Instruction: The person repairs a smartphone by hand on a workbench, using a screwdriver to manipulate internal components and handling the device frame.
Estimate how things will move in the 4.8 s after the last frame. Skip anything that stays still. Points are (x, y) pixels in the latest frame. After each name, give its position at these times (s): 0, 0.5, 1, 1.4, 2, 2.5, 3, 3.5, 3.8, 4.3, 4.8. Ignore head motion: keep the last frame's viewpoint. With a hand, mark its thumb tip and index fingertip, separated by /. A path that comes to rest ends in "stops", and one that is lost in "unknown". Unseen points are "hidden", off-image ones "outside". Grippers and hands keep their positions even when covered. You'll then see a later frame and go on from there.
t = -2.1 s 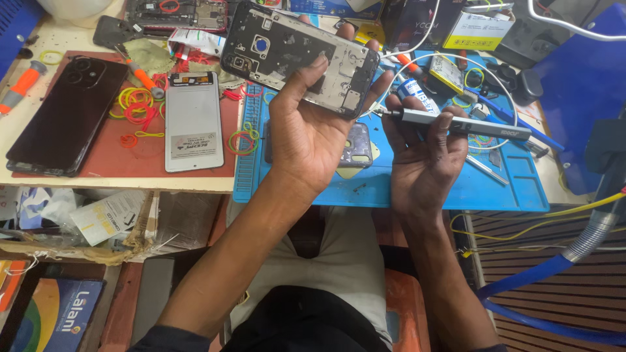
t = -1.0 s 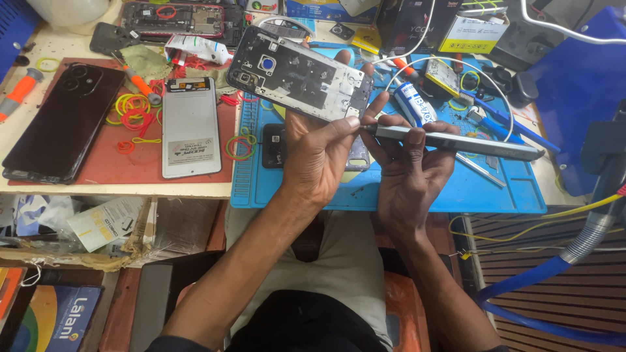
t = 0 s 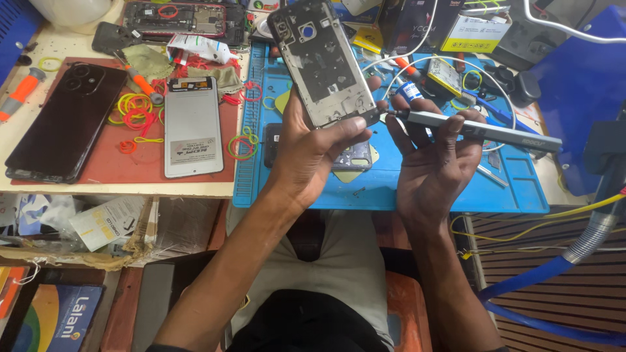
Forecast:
grey pen-style electric screwdriver: (473, 129) (477, 134) (469, 137) stops
right hand: (459, 121)/(457, 109) (448, 123)/(449, 120) (435, 127)/(443, 117) (437, 127)/(444, 118) (435, 127)/(446, 118) (434, 127)/(447, 118) stops

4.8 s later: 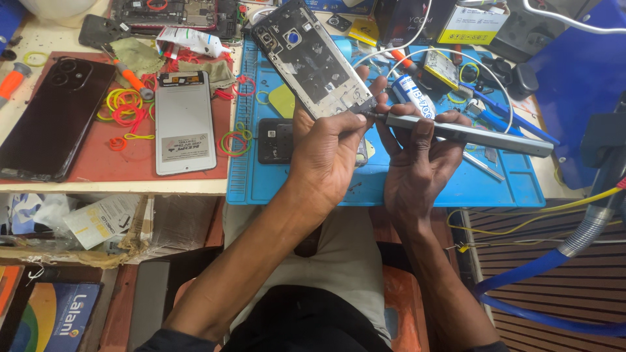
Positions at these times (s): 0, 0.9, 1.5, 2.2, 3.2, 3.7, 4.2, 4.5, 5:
smartphone with exposed back frame: (313, 62) (314, 61) (315, 72) (311, 68) (335, 76) (340, 75) (339, 75) (340, 73) (344, 74)
left hand: (361, 119)/(347, 66) (362, 114)/(347, 63) (330, 75)/(344, 68) (322, 71)/(342, 60) (329, 114)/(346, 72) (351, 137)/(348, 86) (359, 137)/(356, 80) (356, 135)/(352, 81) (358, 137)/(358, 84)

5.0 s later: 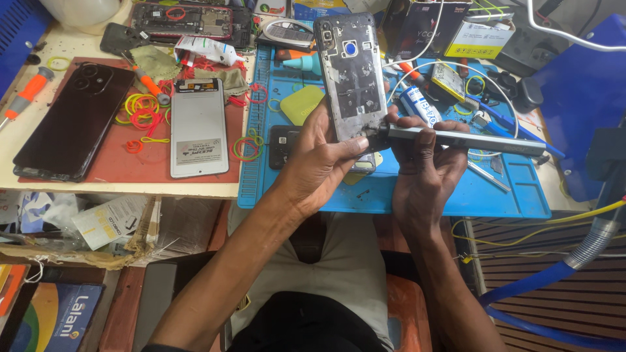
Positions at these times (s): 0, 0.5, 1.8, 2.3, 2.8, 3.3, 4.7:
smartphone with exposed back frame: (352, 83) (351, 85) (348, 88) (347, 88) (347, 89) (346, 90) (297, 117)
grey pen-style electric screwdriver: (460, 140) (459, 139) (450, 136) (450, 136) (449, 135) (449, 136) (430, 156)
left hand: (365, 144)/(365, 93) (364, 143)/(365, 93) (359, 150)/(359, 91) (359, 151)/(360, 91) (360, 151)/(361, 91) (354, 152)/(360, 94) (358, 81)/(387, 87)
right hand: (428, 131)/(434, 126) (425, 130)/(433, 124) (423, 130)/(427, 126) (422, 132)/(426, 126) (421, 130)/(426, 124) (421, 129)/(425, 126) (384, 139)/(406, 136)

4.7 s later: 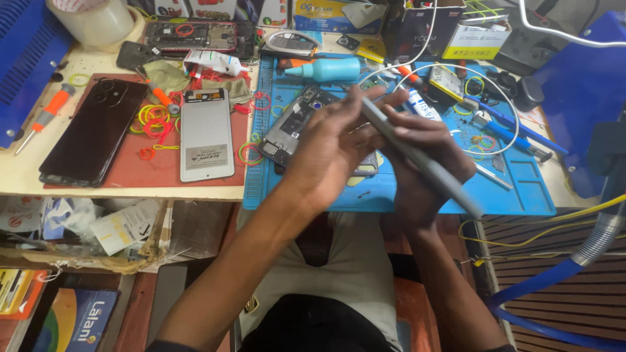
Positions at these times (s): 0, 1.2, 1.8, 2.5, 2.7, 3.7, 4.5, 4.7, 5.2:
grey pen-style electric screwdriver: (419, 155) (286, 125) (294, 140) (292, 152) (292, 158) (287, 152) (260, 162) (257, 155) (239, 154)
left hand: (347, 89)/(376, 93) (358, 151)/(360, 142) (374, 135)/(375, 127) (379, 136)/(370, 130) (377, 142)/(371, 134) (367, 140)/(361, 133) (336, 123)/(328, 121) (337, 107)/(327, 108) (330, 130)/(294, 106)
right hand: (375, 141)/(395, 137) (377, 148)/(386, 148) (384, 129)/(387, 120) (383, 134)/(385, 124) (385, 134)/(382, 131) (385, 134)/(382, 129) (430, 110)/(421, 109) (401, 121)/(402, 114) (345, 165)/(347, 136)

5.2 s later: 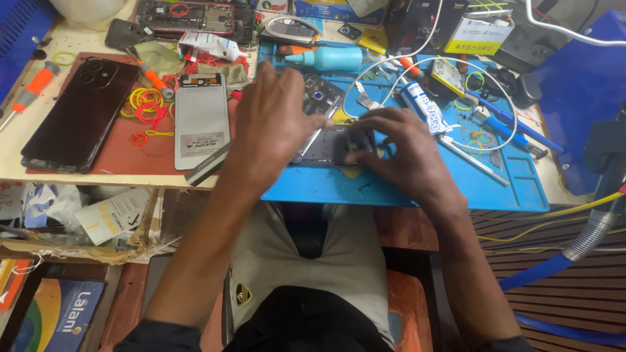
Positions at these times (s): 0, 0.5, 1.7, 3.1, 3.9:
smartphone with exposed back frame: (308, 108) (303, 103) (296, 97) (353, 100) (343, 105)
grey pen-style electric screwdriver: (240, 143) (235, 143) (224, 143) hidden (377, 151)
dark phone back cover: (331, 146) (340, 147) (330, 155) (335, 172) (335, 172)
left hand: (335, 122)/(299, 95) (309, 133)/(285, 104) (308, 125)/(275, 92) (372, 138)/(310, 53) (309, 51)/(337, 27)
right hand: (349, 159)/(354, 129) (396, 117)/(390, 110) (364, 188)/(357, 130) (381, 109)/(370, 78) (367, 164)/(382, 111)

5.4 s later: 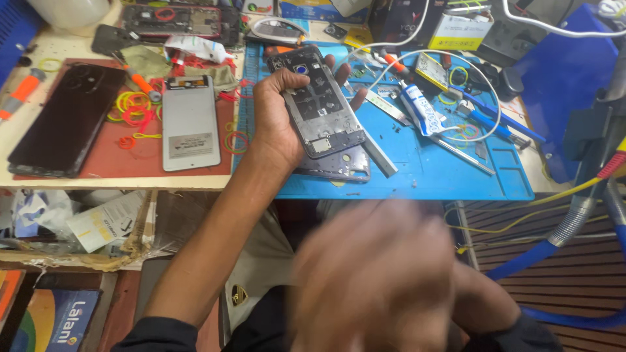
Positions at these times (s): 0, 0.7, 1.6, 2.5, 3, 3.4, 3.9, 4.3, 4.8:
smartphone with exposed back frame: (316, 102) (313, 102) (306, 102) (315, 122) (317, 126) (319, 130) (313, 150) stops
grey pen-style electric screwdriver: (367, 142) (367, 142) (367, 142) (405, 69) (428, 70) (429, 68) (422, 90) (419, 85) (423, 78)
left hand: (302, 81)/(321, 59) (300, 81)/(315, 56) (289, 67)/(290, 32) (285, 47)/(337, 52) (296, 53)/(347, 70) (303, 68)/(356, 77) (298, 85)/(352, 98) (299, 80)/(352, 93) (296, 72)/(352, 90)
right hand: (318, 248)/(329, 252) (285, 342)/(272, 328) (373, 144)/(354, 106) (418, 59)/(396, 48) (421, 75)/(419, 45) (423, 73)/(424, 41) (417, 93)/(415, 61) (414, 87)/(412, 59) (416, 83)/(412, 52)

